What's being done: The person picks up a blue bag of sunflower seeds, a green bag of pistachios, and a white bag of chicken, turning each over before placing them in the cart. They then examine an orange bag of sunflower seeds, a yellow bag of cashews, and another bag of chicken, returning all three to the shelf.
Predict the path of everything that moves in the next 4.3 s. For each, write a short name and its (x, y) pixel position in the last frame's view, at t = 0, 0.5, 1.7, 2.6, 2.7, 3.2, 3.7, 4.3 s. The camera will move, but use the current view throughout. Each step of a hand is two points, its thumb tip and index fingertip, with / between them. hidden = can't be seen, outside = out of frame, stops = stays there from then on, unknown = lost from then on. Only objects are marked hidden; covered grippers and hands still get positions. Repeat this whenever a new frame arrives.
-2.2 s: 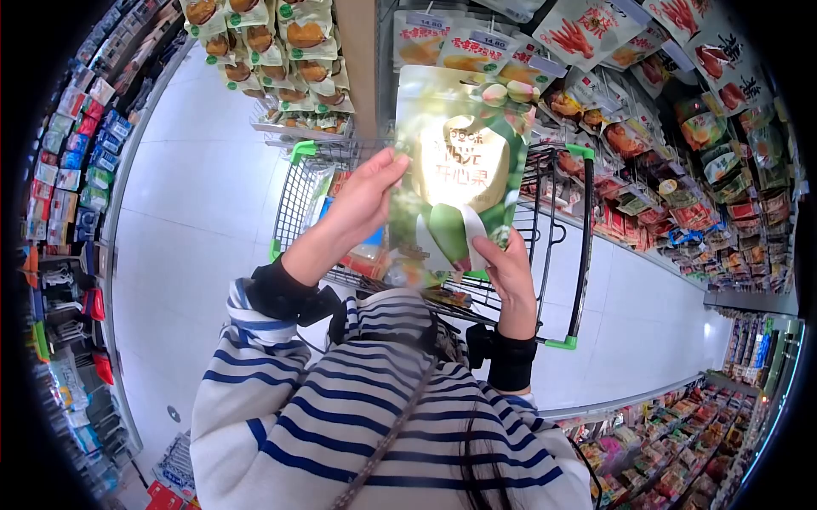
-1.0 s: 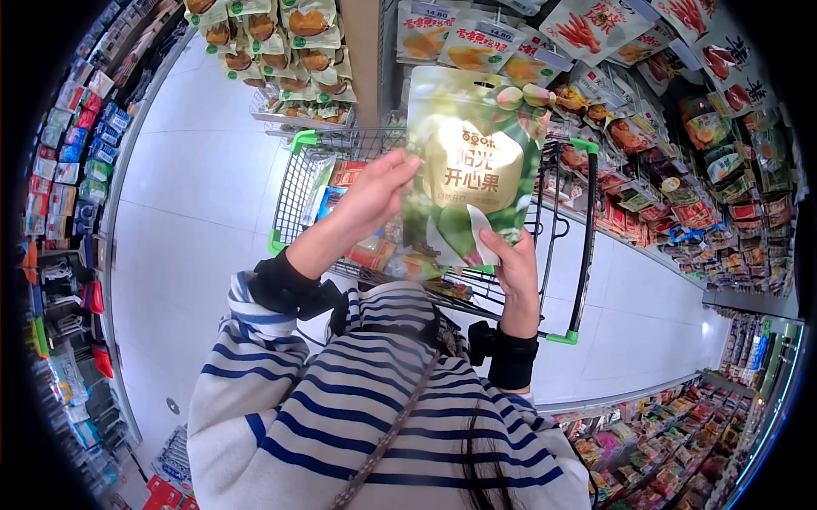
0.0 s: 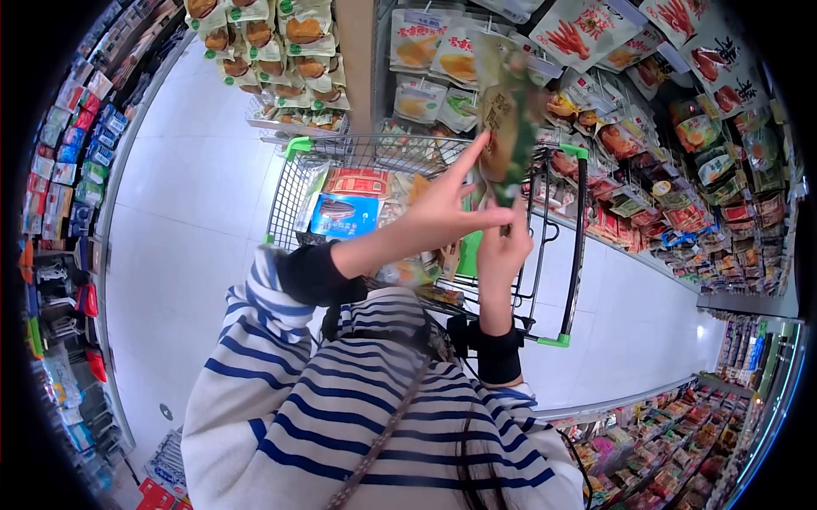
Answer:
green bag of pistachios: (506, 127) (467, 149) (443, 162) (366, 261) (369, 259) (366, 255) hidden hidden
left hand: (510, 210)/(491, 136) (432, 156)/(449, 154) (408, 171)/(415, 172) (350, 251)/(351, 252) (353, 251)/(354, 252) (352, 254)/(351, 254) (373, 229)/(380, 227) (380, 223)/(379, 222)
right hand: (491, 208)/(507, 185) (518, 218)/(538, 193) (500, 233)/(491, 218) (474, 260)/(468, 257) (472, 262)/(465, 261) (458, 261)/(451, 260) (459, 266)/(452, 264) (459, 270)/(451, 268)

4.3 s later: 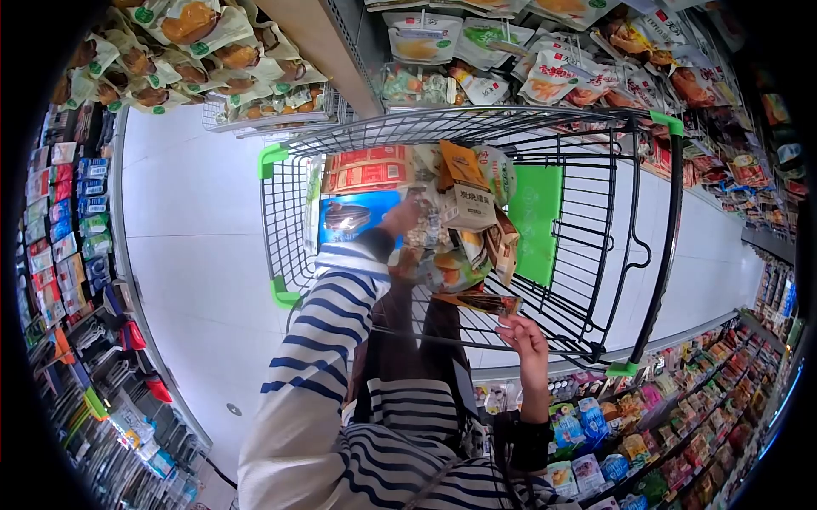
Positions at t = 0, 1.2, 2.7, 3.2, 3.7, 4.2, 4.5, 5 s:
white bag of chicken: (428, 217) (496, 342) (573, 401) (560, 407) (552, 397) (521, 406) outside hidden
left hand: (407, 221)/(406, 218) (434, 321)/(412, 324) (490, 466)/(509, 436) (476, 450)/(493, 426) (449, 461)/(467, 434) (413, 473)/(431, 443) outside unknown
right hand: (522, 326)/(511, 318) (609, 342)/(596, 324) (580, 432)/(595, 388) (580, 437)/(593, 392) (565, 433)/(577, 398) (546, 434)/(562, 399) outside/(651, 484) outside/(661, 488)

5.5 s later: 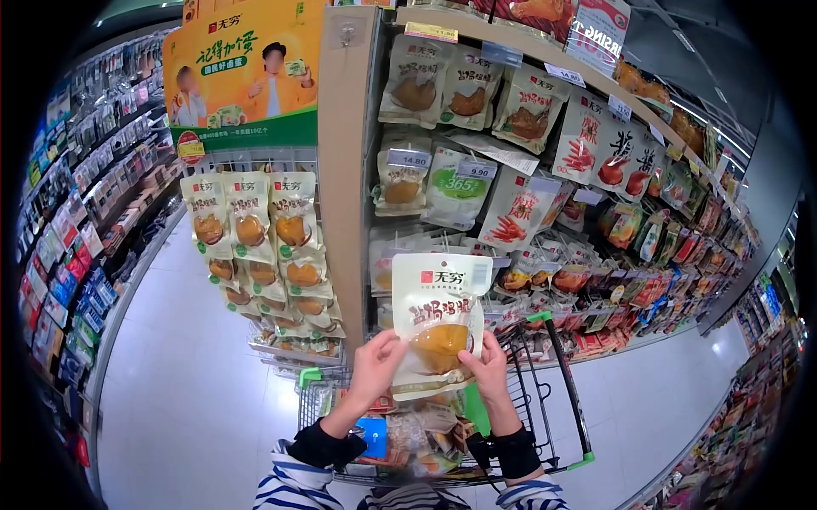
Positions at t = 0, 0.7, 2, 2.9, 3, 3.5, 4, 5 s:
white bag of chicken: (437, 325) (482, 118) (490, 99) (478, 97) (480, 97) (475, 92) hidden hidden
left hand: (404, 346)/(404, 342) (430, 365)/(433, 359) (424, 375)/(427, 367) (410, 377)/(416, 369) (411, 377)/(416, 369) (414, 387)/(419, 378) (378, 392)/(382, 384) (376, 411)/(378, 406)
right hand: (461, 353)/(468, 329) (502, 135)/(504, 126) (513, 105)/(509, 99) (491, 110)/(492, 107) (492, 111)/(494, 107) (523, 113)/(517, 113) (533, 207)/(512, 202) (490, 416)/(483, 416)

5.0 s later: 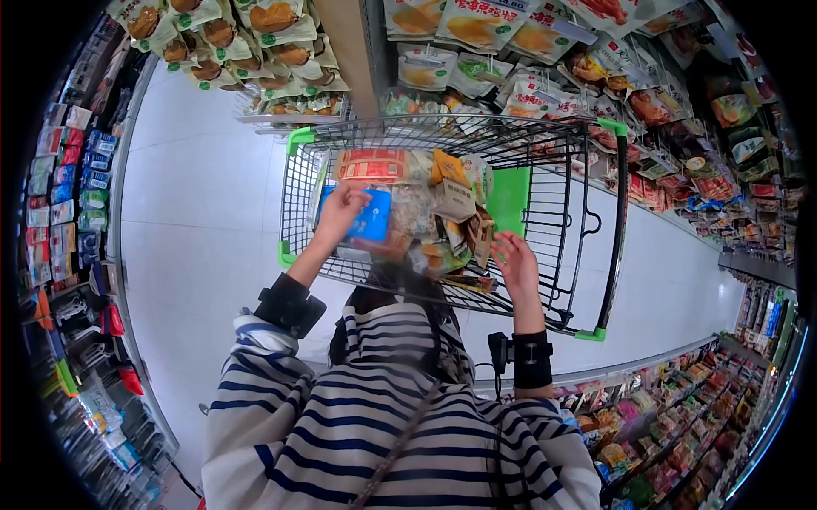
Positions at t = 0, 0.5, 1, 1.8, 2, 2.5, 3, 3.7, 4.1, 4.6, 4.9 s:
orange bag of sunflower seeds: (470, 280) (470, 280) (470, 280) (472, 278) (474, 270) (449, 207) (420, 246) (465, 249) (520, 285) (592, 361) (611, 399)
left hand: (360, 197)/(365, 189) (410, 245)/(408, 239) (424, 264)/(422, 254) (448, 280)/(449, 277) (447, 271)/(447, 271) (399, 227)/(418, 203) (372, 248)/(403, 229) (406, 244)/(413, 222) (470, 270)/(474, 260) (566, 354)/(569, 340) (596, 397)/(599, 385)
right hand: (516, 237)/(506, 233) (510, 247)/(500, 245) (510, 246)/(500, 246) (521, 250)/(512, 249) (528, 247)/(519, 244) (522, 241)/(503, 240) (484, 267)/(466, 251) (474, 309)/(482, 274) (509, 342)/(523, 309) (564, 396)/(579, 366) (584, 424)/(597, 400)

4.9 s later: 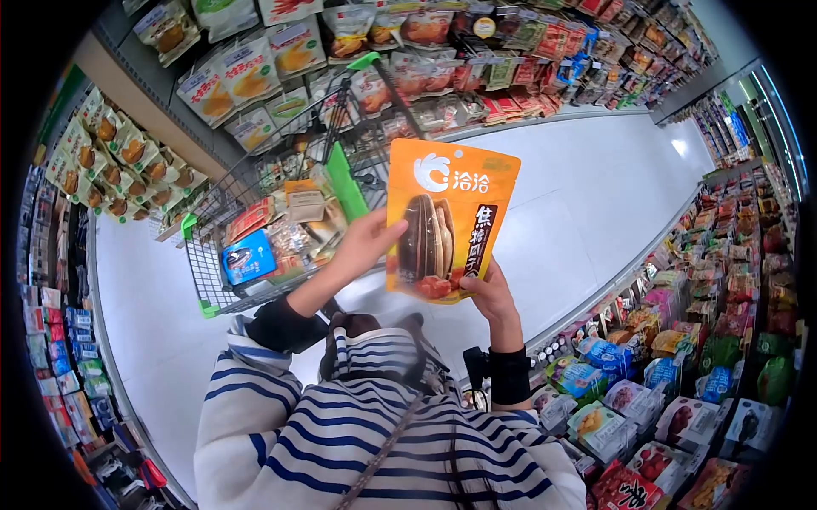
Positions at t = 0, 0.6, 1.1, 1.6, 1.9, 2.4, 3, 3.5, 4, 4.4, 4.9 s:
orange bag of sunflower seeds: (447, 222) (594, 259) (646, 195) (659, 150) (670, 147) (695, 140) (688, 110) (686, 96) (691, 99) stops
left hand: (404, 225)/(413, 217) (552, 254)/(555, 240) (615, 194)/(613, 189) (630, 148)/(627, 146) (649, 147)/(643, 147) (681, 140)/(675, 139) (675, 107)/(672, 109) (672, 96)/(670, 97) (681, 100)/(679, 100) (684, 104)/(681, 102) (683, 107)/(680, 105)
right hand: (463, 282)/(463, 247) (569, 309)/(570, 285) (625, 244)/(620, 228) (645, 187)/(639, 177) (660, 178)/(652, 169) (687, 166)/(679, 160) (684, 130)/(679, 127) (684, 114)/(680, 113) (687, 116)/(683, 115) stops

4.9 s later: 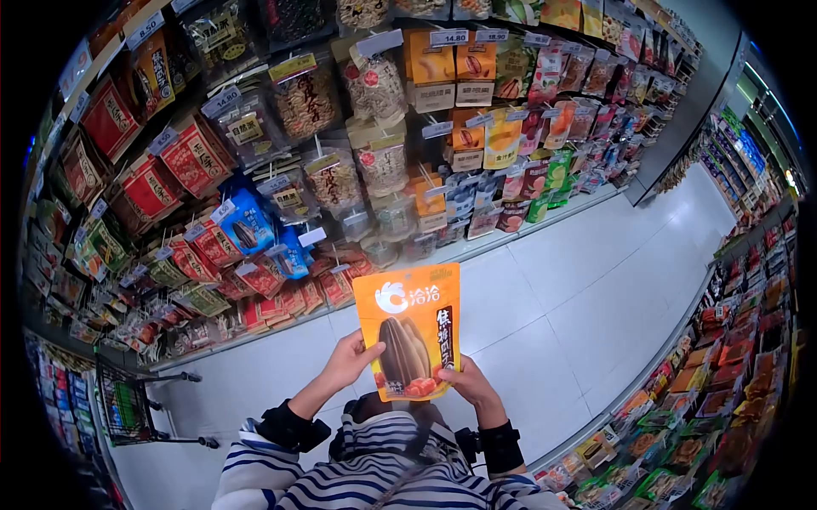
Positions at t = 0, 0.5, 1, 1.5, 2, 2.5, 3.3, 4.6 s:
orange bag of sunflower seeds: (410, 331) (377, 340) (341, 346) (295, 369) (220, 402) (184, 431) (173, 451) (184, 457)
left hand: (383, 345)/(387, 334) (353, 356)/(357, 346) (316, 357)/(322, 347) (272, 388)/(274, 373) (203, 417)/(206, 403) (177, 446)/(182, 436) (172, 470)/(174, 462) (181, 475)/(182, 466)
right hand: (440, 372)/(436, 364) (413, 373)/(409, 367) (379, 373)/(375, 366) (330, 400)/(325, 386) (251, 433)/(247, 414) (206, 451)/(207, 441) (195, 468)/(194, 458) (211, 478)/(208, 465)

